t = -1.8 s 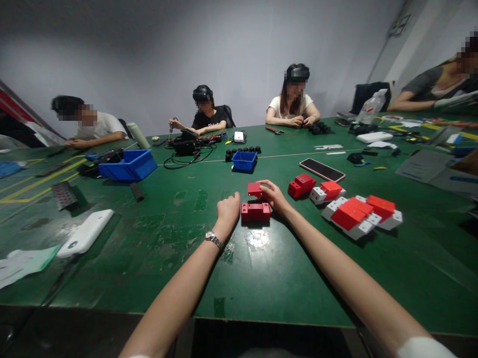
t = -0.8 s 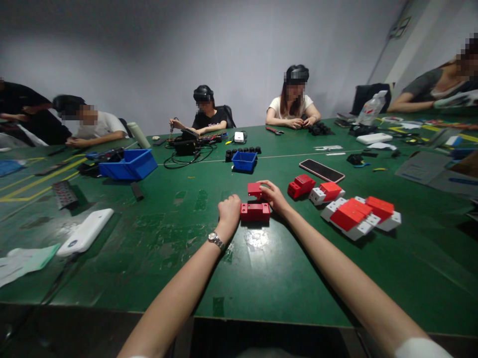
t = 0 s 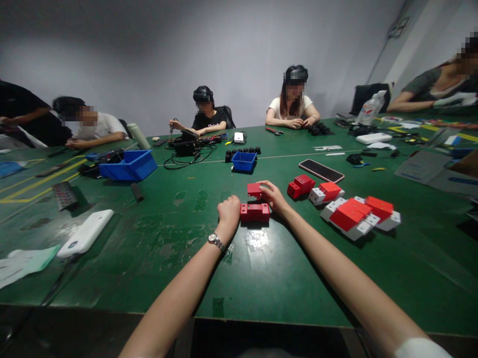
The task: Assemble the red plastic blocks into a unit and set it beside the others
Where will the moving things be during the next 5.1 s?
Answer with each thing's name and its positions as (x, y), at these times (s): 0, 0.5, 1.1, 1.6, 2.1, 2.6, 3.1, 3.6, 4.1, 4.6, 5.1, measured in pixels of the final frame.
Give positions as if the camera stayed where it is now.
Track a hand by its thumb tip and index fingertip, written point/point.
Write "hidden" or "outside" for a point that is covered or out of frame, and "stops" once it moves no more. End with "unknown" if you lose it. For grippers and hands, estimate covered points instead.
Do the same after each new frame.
left hand: (233, 201)/(234, 203) (234, 202)/(234, 203) (233, 202)/(234, 203) (233, 203)/(232, 202) (235, 200)/(238, 199) (245, 194)/(248, 198) (246, 194)/(248, 199) (246, 194)/(249, 198) stops

